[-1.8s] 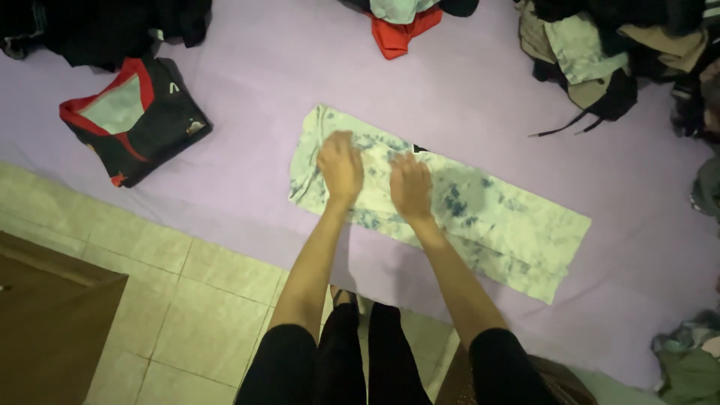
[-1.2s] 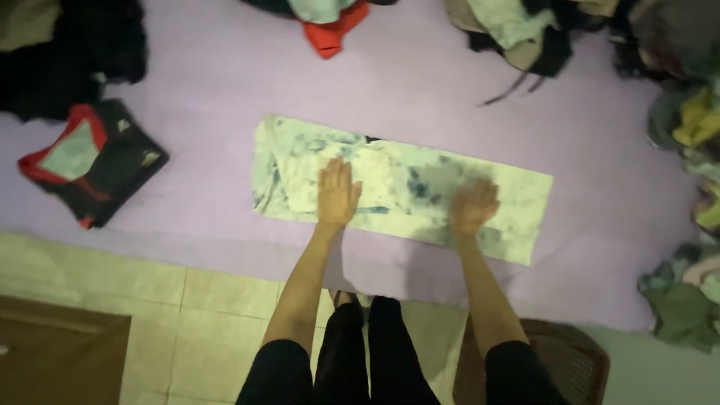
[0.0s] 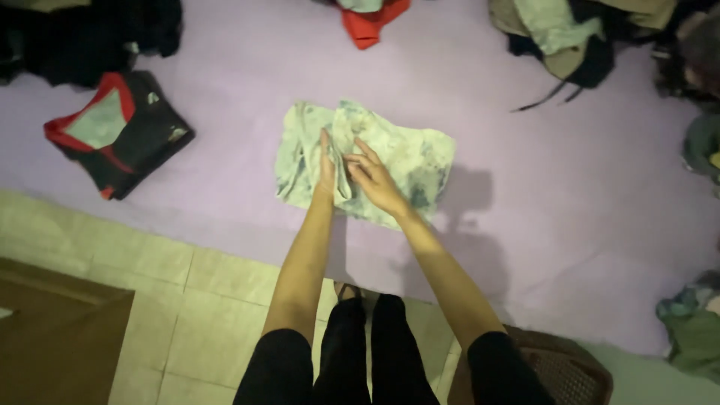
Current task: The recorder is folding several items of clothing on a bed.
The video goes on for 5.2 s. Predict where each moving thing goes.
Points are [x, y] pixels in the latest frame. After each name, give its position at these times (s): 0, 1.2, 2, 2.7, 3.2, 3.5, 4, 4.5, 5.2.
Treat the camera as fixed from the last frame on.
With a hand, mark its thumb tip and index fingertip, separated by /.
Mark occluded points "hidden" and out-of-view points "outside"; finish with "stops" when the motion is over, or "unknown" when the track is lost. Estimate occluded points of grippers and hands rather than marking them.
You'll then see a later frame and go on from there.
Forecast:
white and blue tie-dye T-shirt: [366, 165] [344, 164] [346, 178] [381, 188] [369, 181] [369, 180] [367, 194] [363, 190] [435, 142]
left hand: [323, 130]/[356, 143] [364, 167]/[365, 148] [283, 177]/[265, 160] [405, 180]/[394, 164] [346, 172]/[336, 164] [369, 166]/[371, 144] [365, 170]/[358, 148] [360, 204]/[347, 177] [407, 168]/[415, 162]
right hand: [352, 164]/[344, 156] [361, 168]/[369, 145] [406, 196]/[427, 193] [396, 205]/[406, 169] [368, 180]/[376, 155] [368, 174]/[370, 153] [365, 180]/[378, 152] [374, 204]/[400, 186] [443, 188]/[434, 169]

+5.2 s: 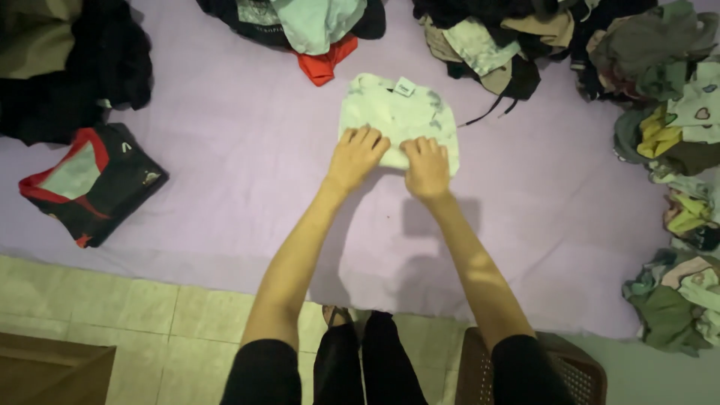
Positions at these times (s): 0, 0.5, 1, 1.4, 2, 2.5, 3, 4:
white and blue tie-dye T-shirt: [398, 124] [387, 191] [376, 189] [237, 194] [2, 214] [1, 209] outside [43, 214]
left hand: [378, 151]/[384, 144] [373, 229]/[367, 207] [343, 174]/[334, 175] [204, 192]/[207, 195] outside/[17, 229] [4, 228]/[18, 230] [72, 216]/[43, 201] [204, 94]/[184, 62]
right hand: [412, 165]/[401, 147] [397, 218]/[404, 208] [415, 163]/[414, 172] [291, 153]/[289, 148] [70, 163]/[72, 150] [88, 156]/[102, 151] [83, 213]/[59, 192] [266, 85]/[280, 47]

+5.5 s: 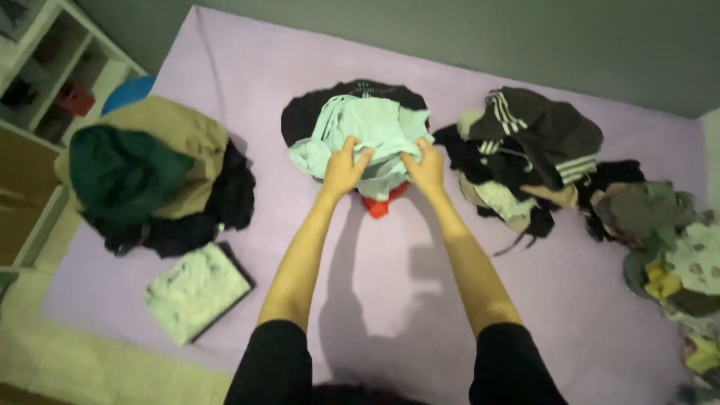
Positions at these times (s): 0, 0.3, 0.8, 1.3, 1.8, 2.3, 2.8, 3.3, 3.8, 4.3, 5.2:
mint green T-shirt: [366, 141] [388, 164] [398, 275] [393, 235] [401, 272] [406, 250] [405, 261] [399, 254] [415, 247] [429, 219] [424, 239]
left hand: [366, 152]/[358, 145] [371, 209]/[381, 194] [395, 286]/[394, 263] [374, 257]/[385, 247] [388, 295]/[395, 272] [395, 270]/[406, 257] [390, 293]/[405, 278] [389, 306]/[409, 267] [407, 282]/[403, 272] [349, 224]/[357, 214] [409, 282]/[405, 251]
right hand: [403, 153]/[411, 150] [429, 222]/[430, 208] [425, 261]/[420, 252] [435, 276]/[433, 256] [412, 308]/[406, 280] [427, 308]/[426, 271] [450, 281]/[444, 258] [422, 309]/[418, 281] [443, 294]/[424, 275] [523, 297]/[528, 272] [495, 246]/[469, 229]

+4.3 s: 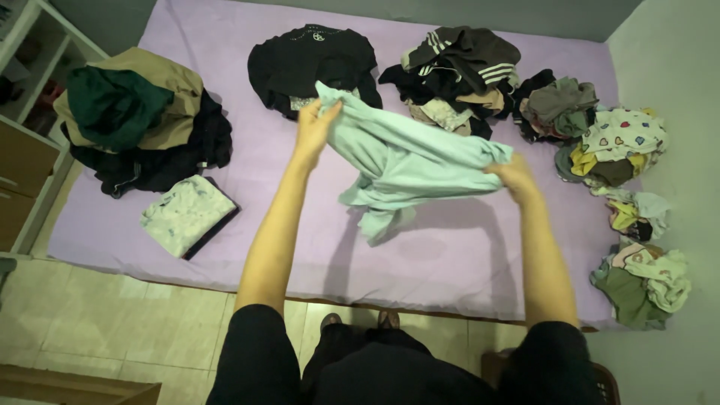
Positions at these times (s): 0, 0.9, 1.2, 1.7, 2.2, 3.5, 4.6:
mint green T-shirt: [405, 161] [404, 177] [418, 178] [420, 178] [402, 190] [398, 183] [367, 173]
left hand: [341, 104]/[345, 100] [392, 151]/[386, 130] [372, 136]/[366, 120] [398, 139]/[410, 142] [403, 132]/[396, 133] [421, 148]/[400, 127] [373, 92]/[377, 100]
right hand: [482, 171]/[484, 157] [450, 114]/[430, 111] [465, 116]/[439, 118] [491, 114]/[500, 121] [450, 129]/[454, 149] [424, 121]/[428, 137] [400, 167]/[392, 165]

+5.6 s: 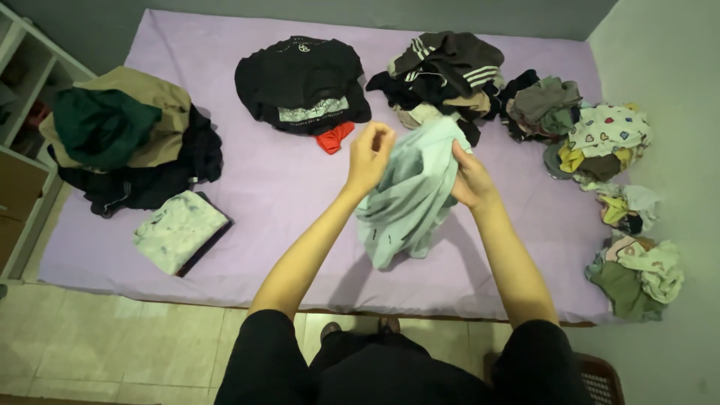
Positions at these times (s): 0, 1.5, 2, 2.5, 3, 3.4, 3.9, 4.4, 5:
mint green T-shirt: [412, 189] [423, 194] [377, 186] [398, 182] [398, 205] [410, 197] [365, 160] [388, 183] [326, 143]
left hand: [392, 133]/[391, 138] [395, 152]/[393, 117] [379, 108]/[387, 120] [378, 132]/[380, 116] [380, 124]/[380, 130] [408, 159]/[403, 160] [300, 66]/[302, 55] [408, 157]/[404, 96] [261, 53]/[270, 35]
right hand: [456, 141]/[433, 137] [457, 129]/[442, 128] [397, 207]/[405, 171] [427, 141]/[406, 140] [405, 176]/[401, 160] [449, 144]/[423, 140] [426, 224]/[436, 212] [419, 125]/[417, 124] [401, 190]/[390, 189]

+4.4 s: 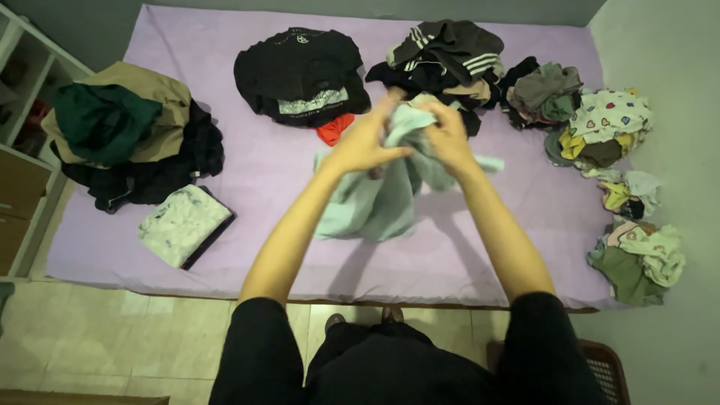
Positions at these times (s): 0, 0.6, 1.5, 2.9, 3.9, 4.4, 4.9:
mint green T-shirt: [388, 180] [326, 141] [359, 164] [417, 124] [379, 137] [386, 139] [380, 157]
left hand: [408, 154]/[403, 92] [259, 52]/[268, 34] [324, 76]/[325, 86] [171, 45]/[166, 46] [166, 64]/[166, 64] [196, 77]/[189, 78] [217, 105]/[211, 97]
right hand: [418, 121]/[417, 120] [401, 186]/[391, 185] [437, 158]/[436, 156] [690, 69]/[678, 53] [588, 95]/[595, 111] [600, 96]/[599, 91] [560, 114]/[561, 112]

